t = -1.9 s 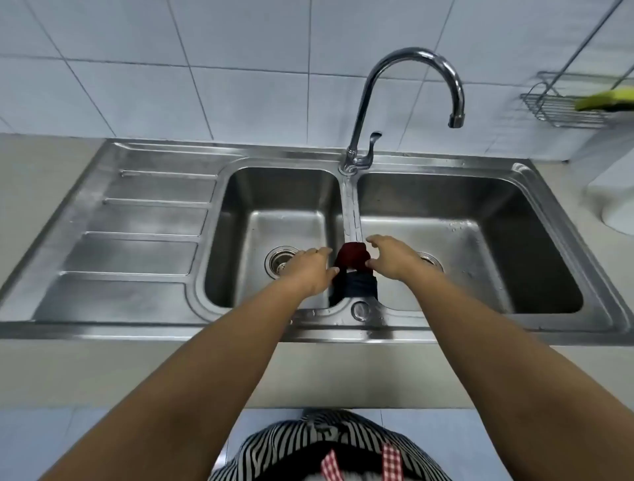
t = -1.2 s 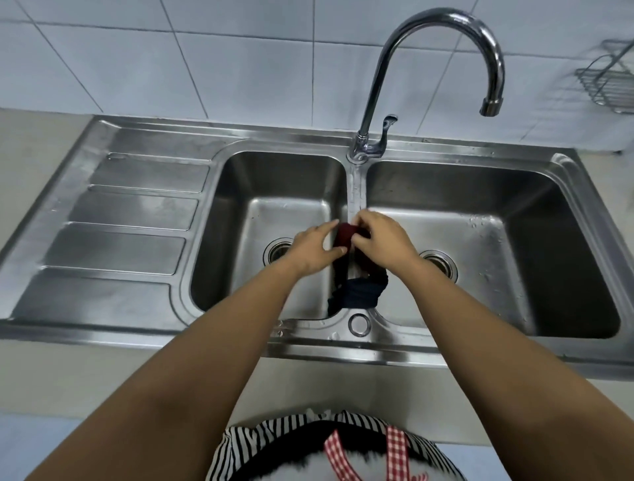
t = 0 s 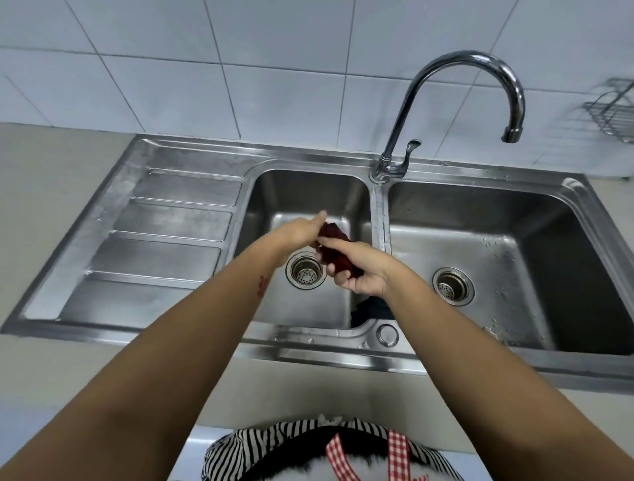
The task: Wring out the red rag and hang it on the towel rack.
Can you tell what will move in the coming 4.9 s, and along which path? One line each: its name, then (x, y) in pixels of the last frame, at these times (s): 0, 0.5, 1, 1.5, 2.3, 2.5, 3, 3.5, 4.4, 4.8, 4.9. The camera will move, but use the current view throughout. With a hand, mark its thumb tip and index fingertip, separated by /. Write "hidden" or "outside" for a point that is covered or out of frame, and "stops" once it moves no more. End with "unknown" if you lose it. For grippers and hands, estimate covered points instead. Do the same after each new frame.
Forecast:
red rag: (335, 248) (321, 239) (319, 239) (321, 242) (302, 240) (308, 232) (307, 241) (320, 234) (317, 230) (309, 216) (303, 218)
left hand: (318, 216)/(319, 235) (310, 238)/(312, 219) (306, 235)/(302, 233) (330, 268)/(314, 260) (296, 221)/(298, 210) (288, 208)/(297, 199) (293, 237)/(289, 234) (320, 261)/(311, 248) (294, 212)/(302, 203) (286, 201)/(299, 188) (289, 199)/(295, 191)
right hand: (318, 238)/(317, 250) (304, 245)/(305, 254) (322, 259)/(332, 260) (327, 234)/(331, 234) (300, 235)/(292, 249) (293, 229)/(291, 238) (312, 257)/(321, 258) (333, 224)/(335, 223) (314, 226)/(310, 244) (291, 241)/(298, 240) (287, 245)/(298, 246)

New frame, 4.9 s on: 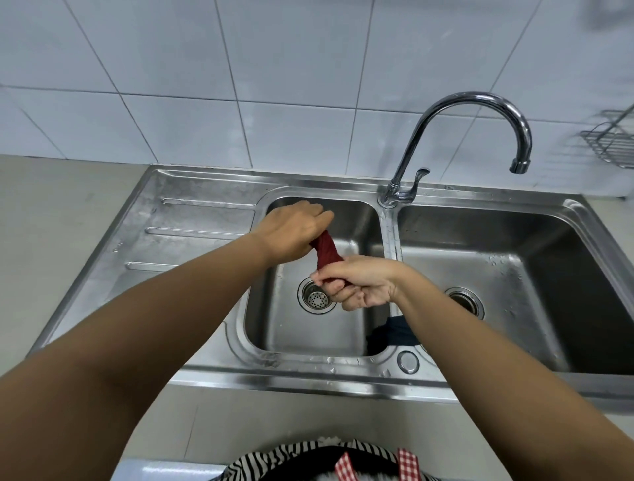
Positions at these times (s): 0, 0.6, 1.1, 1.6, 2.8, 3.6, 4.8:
red rag: (326, 251) (346, 256) (343, 246) (335, 248) (326, 253) (343, 236) (331, 210)
left hand: (310, 232)/(316, 223) (334, 269)/(334, 269) (349, 275)/(339, 265) (324, 244)/(321, 255) (313, 212)/(320, 213) (324, 208)/(311, 197) (260, 150)/(257, 164)
right hand: (311, 278)/(323, 279) (351, 255)/(358, 249) (357, 239)/(357, 238) (340, 266)/(344, 238) (331, 237)/(333, 232) (354, 206)/(373, 201) (408, 190)/(405, 191)

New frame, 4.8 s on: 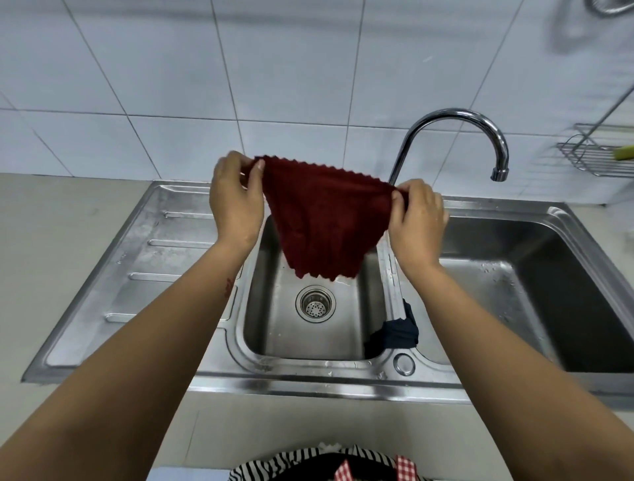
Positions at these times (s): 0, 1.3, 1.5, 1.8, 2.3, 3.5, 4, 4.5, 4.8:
red rag: (325, 216) (302, 227) (276, 203) (212, 151) (150, 45) outside outside outside outside
left hand: (259, 162)/(256, 175) (215, 165)/(212, 175) (181, 140)/(183, 145) (107, 75)/(110, 75) outside outside outside outside outside
right hand: (396, 197)/(394, 198) (366, 192)/(373, 190) (353, 168)/(356, 164) (291, 111)/(294, 101) outside outside outside outside outside

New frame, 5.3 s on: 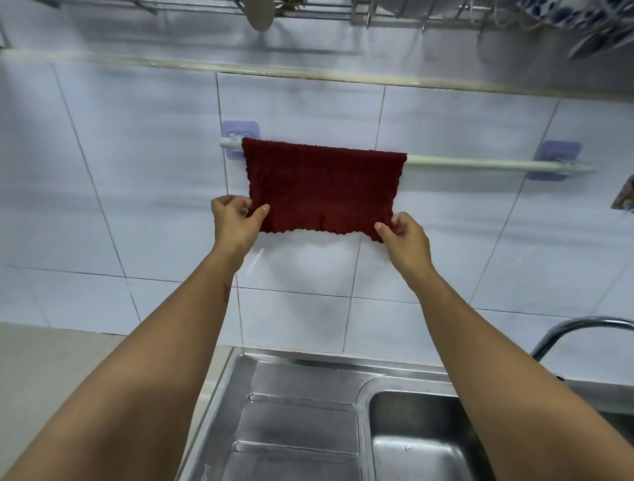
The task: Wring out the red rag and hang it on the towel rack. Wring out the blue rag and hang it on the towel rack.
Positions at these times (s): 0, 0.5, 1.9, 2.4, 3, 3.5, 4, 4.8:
red rag: (323, 188) (320, 192) outside stops
dark blue rag: outside outside outside outside outside outside (491, 478) outside
left hand: (266, 204)/(260, 213) (263, 211)/(253, 214) (270, 297)/(273, 310) outside outside outside outside (522, 455)/outside
right hand: (379, 222)/(387, 234) (384, 232)/(387, 239) (396, 312)/(390, 315) (484, 480)/outside outside outside outside outside

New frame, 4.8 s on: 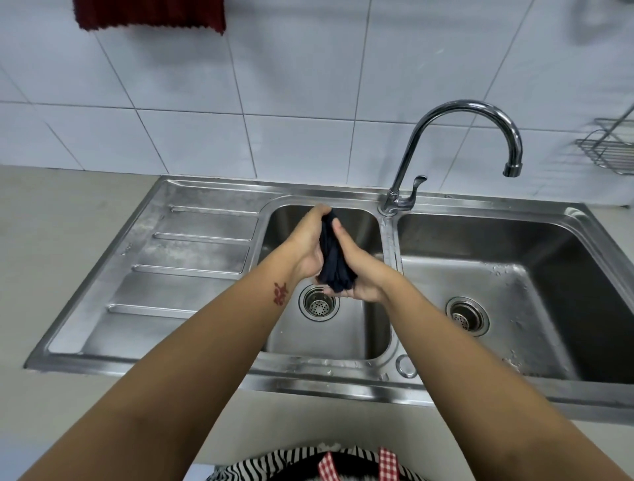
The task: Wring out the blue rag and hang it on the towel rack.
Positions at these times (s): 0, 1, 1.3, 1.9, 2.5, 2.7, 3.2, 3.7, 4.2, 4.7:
dark blue rag: (334, 256) (338, 242) (334, 256) (344, 260) (330, 247) (334, 251) (331, 235) (337, 263) (339, 260) (340, 240)
left hand: (330, 208)/(343, 224) (320, 234)/(325, 224) (319, 258)/(314, 254) (354, 285)/(337, 281) (306, 254)/(313, 241) (302, 235)/(309, 226) (312, 225)/(317, 214) (314, 264)/(316, 259) (342, 290)/(334, 275) (354, 273)/(334, 265)
right hand: (322, 226)/(312, 261) (327, 260)/(342, 264) (340, 273)/(351, 274) (349, 258)/(352, 253) (315, 260)/(334, 263) (331, 239)/(322, 257) (318, 257)/(327, 258) (339, 276)/(350, 274) (345, 249)/(348, 244) (342, 236)/(347, 233)

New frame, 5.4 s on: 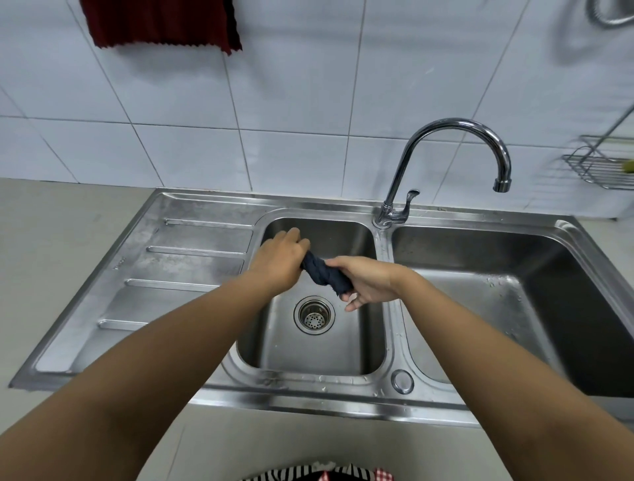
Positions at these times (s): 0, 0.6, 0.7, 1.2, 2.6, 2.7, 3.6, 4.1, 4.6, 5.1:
dark blue rag: (326, 273) (335, 255) (332, 253) (328, 247) (339, 242) (335, 248) (304, 267) (322, 258) (322, 242) (341, 248)
left hand: (297, 258)/(299, 248) (317, 241)/(319, 226) (331, 235)/(320, 224) (304, 230)/(307, 226) (347, 271)/(333, 263) (343, 273)/(334, 266) (323, 249)/(318, 237) (332, 224)/(325, 236) (308, 211)/(310, 218) (311, 210)/(320, 211)
right hand: (326, 265)/(319, 280) (321, 262)/(316, 272) (316, 269)/(310, 281) (315, 276)/(326, 271) (343, 236)/(344, 231) (341, 243)/(344, 236) (331, 230)/(336, 239) (335, 225)/(332, 218) (346, 225)/(340, 221) (340, 218)/(336, 212)

